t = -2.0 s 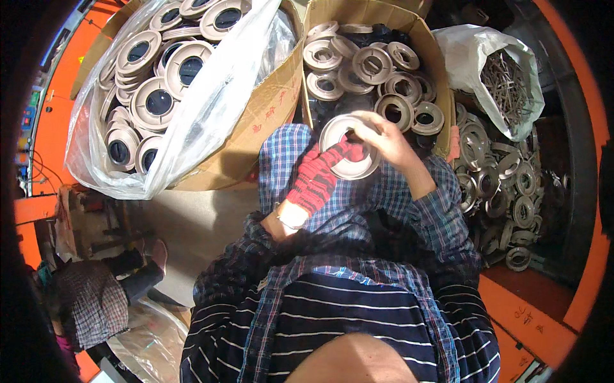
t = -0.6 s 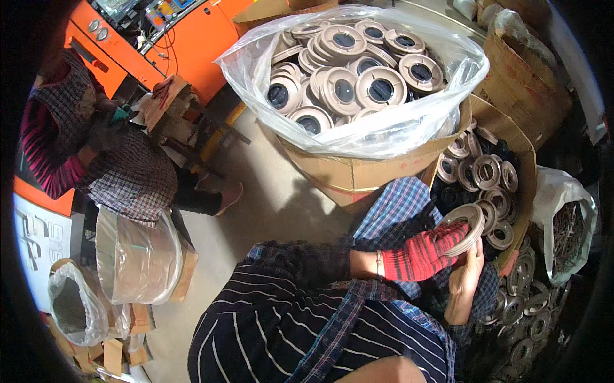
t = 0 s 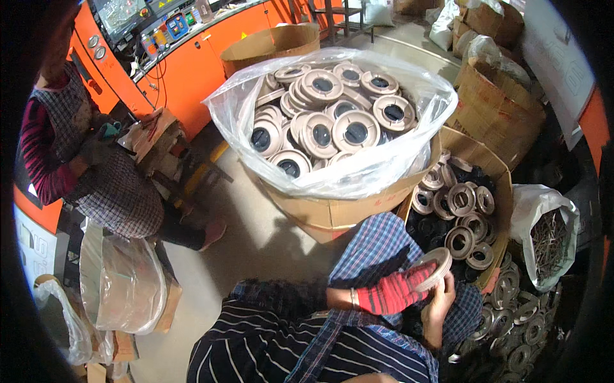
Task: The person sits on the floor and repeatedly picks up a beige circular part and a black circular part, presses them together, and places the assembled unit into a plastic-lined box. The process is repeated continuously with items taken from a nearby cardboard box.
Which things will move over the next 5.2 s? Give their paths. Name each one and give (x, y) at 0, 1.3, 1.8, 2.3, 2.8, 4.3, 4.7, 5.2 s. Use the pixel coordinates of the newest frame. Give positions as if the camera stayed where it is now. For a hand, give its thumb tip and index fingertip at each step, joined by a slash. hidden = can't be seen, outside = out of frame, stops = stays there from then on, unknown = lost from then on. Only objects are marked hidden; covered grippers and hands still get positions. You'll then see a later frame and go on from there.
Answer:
beige plastic ring: (431, 270) (424, 275) (414, 260) (281, 83) (275, 117) stops
beige plastic ring: (460, 242) (460, 242) (460, 242) (460, 241) (424, 241) (427, 260) (426, 262) (301, 50)
black round cap: hidden (417, 265) (423, 272) (295, 100) (275, 110) stops
left hand: (424, 295)/(432, 262) (416, 299)/(435, 276) (414, 283)/(421, 254) (353, 170)/(350, 132) (416, 234)/(418, 229) (420, 283)/(431, 258) (417, 289)/(431, 264) (348, 120)/(330, 89)
right hand: (434, 278)/(440, 266) (441, 276)/(428, 266) (425, 270)/(438, 257) (459, 238)/(466, 240) (454, 237)/(444, 243) (442, 258)/(421, 258) (439, 263)/(429, 259) (457, 254)/(467, 251)

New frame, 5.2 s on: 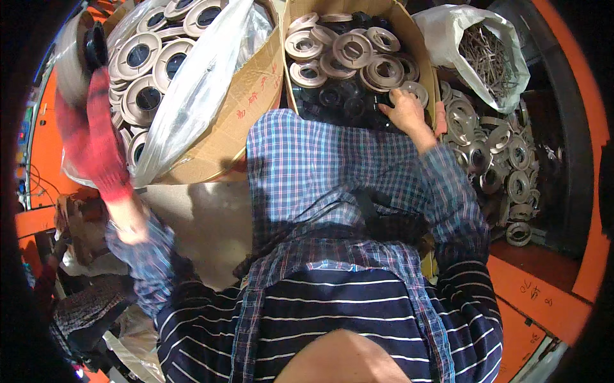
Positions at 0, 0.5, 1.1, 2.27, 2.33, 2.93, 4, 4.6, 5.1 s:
beige plastic ring: (74, 59) (127, 61) stops
beige plastic ring: (413, 95) (346, 115) (320, 141) (343, 141) (342, 145) (327, 146) (325, 129) (349, 119) (125, 66)
black round cap: (95, 48) (126, 61) stops
black round cap: hidden hidden (378, 112) hidden hidden (344, 147) (340, 132) hidden hidden
left hand: (112, 84)/(89, 74) (331, 123)/(329, 108) (318, 141)/(320, 124) (346, 179)/(345, 141) (342, 183)/(346, 147) (319, 154)/(316, 131) (324, 152)/(311, 129) (351, 148)/(340, 121) (136, 78)/(104, 55)
right hand: (382, 108)/(393, 99) (368, 94)/(360, 102) (372, 125)/(383, 121) (354, 136)/(327, 139) (354, 138)/(325, 142) (325, 157)/(350, 123) (344, 118)/(341, 120) (358, 107)/(344, 108) (371, 96)/(381, 79)

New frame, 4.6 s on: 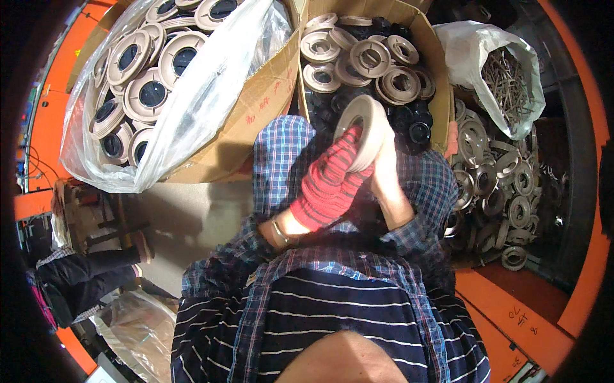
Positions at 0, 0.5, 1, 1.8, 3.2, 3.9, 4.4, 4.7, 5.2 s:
beige plastic ring: (362, 133) (127, 61) (160, 74) stops
beige plastic ring: (400, 84) (400, 84) (349, 135) (331, 133) (351, 154) (340, 163) (104, 83) stops
beige plastic ring: hidden hidden (392, 96) (392, 96) (392, 96) (392, 96) (389, 94) (392, 91) (318, 145)
black round cap: hidden hidden hidden (346, 134) hidden (337, 172) (107, 67) (107, 67) hidden
left hand: (364, 169)/(356, 142) (136, 80)/(102, 52) (342, 143)/(345, 130) (328, 151)/(331, 128) (354, 188)/(343, 148) (319, 212)/(331, 173) (258, 139)/(225, 86) (344, 141)/(340, 121) (314, 146)/(314, 132)
right hand: (374, 124)/(359, 122) (384, 106)/(396, 89) (355, 155)/(364, 140) (341, 149)/(351, 123) (358, 144)/(351, 146) (363, 138)/(328, 154) (375, 120)/(387, 105) (389, 95)/(390, 95) (393, 142)/(394, 141)

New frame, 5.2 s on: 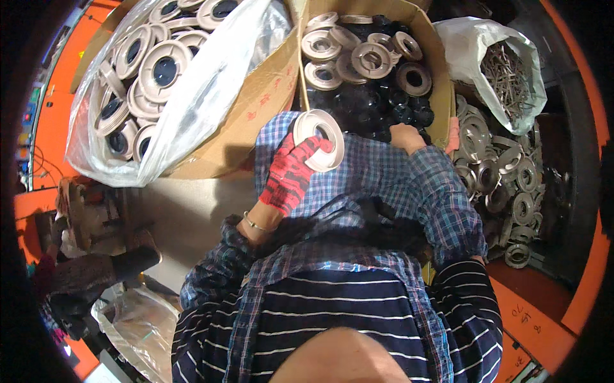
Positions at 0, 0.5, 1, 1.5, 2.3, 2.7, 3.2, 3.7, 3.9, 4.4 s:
beige plastic ring: (319, 140) (324, 147) (329, 149) (326, 148) (322, 173) (340, 147) (363, 170) (355, 155) (362, 194) (110, 113)
black round cap: hidden (352, 122) (354, 139) (347, 143) (340, 168) (356, 153) (366, 161) (356, 151) (357, 184) (108, 109)
left hand: (314, 141)/(315, 127) (313, 152)/(317, 131) (334, 166)/(329, 134) (325, 158)/(321, 132) (321, 178)/(320, 157) (341, 173)/(331, 142) (355, 207)/(364, 174) (350, 203)/(352, 165) (324, 232)/(350, 210) (322, 115)/(292, 49)
right hand: (395, 139)/(396, 138) (364, 115)/(363, 104) (335, 153)/(351, 128) (329, 160)/(343, 127) (329, 184)/(338, 155) (357, 140)/(352, 131) (381, 151)/(354, 144) (365, 171)/(356, 148) (350, 215)/(339, 193) (357, 121)/(371, 115)

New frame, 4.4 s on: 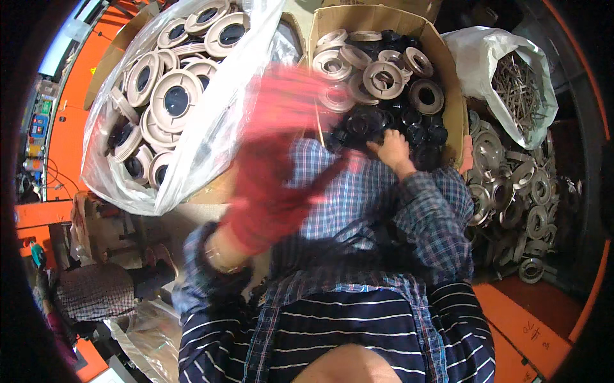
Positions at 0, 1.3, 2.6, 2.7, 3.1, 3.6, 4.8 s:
beige plastic ring: (336, 97) (397, 167) (337, 188) (334, 185) (315, 190) (318, 176) (320, 214)
black round cap: (381, 140) hidden hidden hidden (356, 168) (352, 157) (347, 183)
left hand: (333, 156)/(299, 90) (394, 193)/(389, 151) (370, 205)/(336, 149) (363, 197)/(335, 154) (334, 179)/(334, 159) (344, 179)/(331, 151) (331, 176)/(336, 167)
right hand: (371, 142)/(384, 135) (402, 157)/(396, 135) (367, 163)/(369, 151) (367, 160)/(368, 149) (343, 175)/(357, 148) (342, 160)/(354, 155) (335, 187)/(345, 160)

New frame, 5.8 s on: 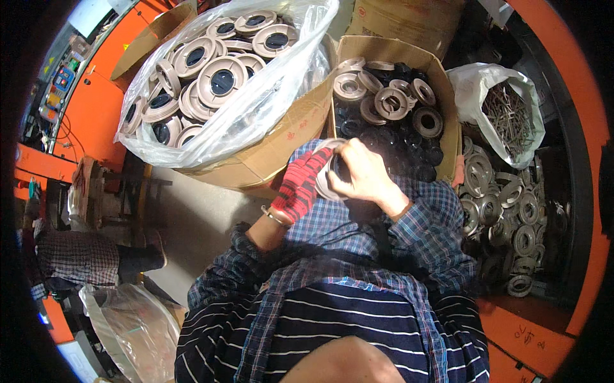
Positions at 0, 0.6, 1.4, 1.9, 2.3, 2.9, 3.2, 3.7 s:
beige plastic ring: (331, 169) (347, 175) (359, 170) (356, 165) (362, 167) (385, 178) (270, 29) (276, 20)
black round cap: (342, 169) (359, 183) (354, 163) (363, 165) (371, 167) (382, 170) (268, 28) (275, 19)
left hand: (330, 175)/(333, 150) (331, 212)/(334, 180) (357, 209)/(354, 173) (354, 205)/(349, 167) (356, 206)/(349, 170) (349, 213)/(361, 182) (245, 55)/(213, 18) (124, 133)/(132, 128)
right hand: (333, 170)/(340, 150) (362, 166)/(335, 176) (373, 151)/(345, 163) (363, 164)/(357, 157) (365, 179)/(359, 162) (370, 171)/(350, 164) (355, 183)/(350, 193) (350, 215)/(354, 218)

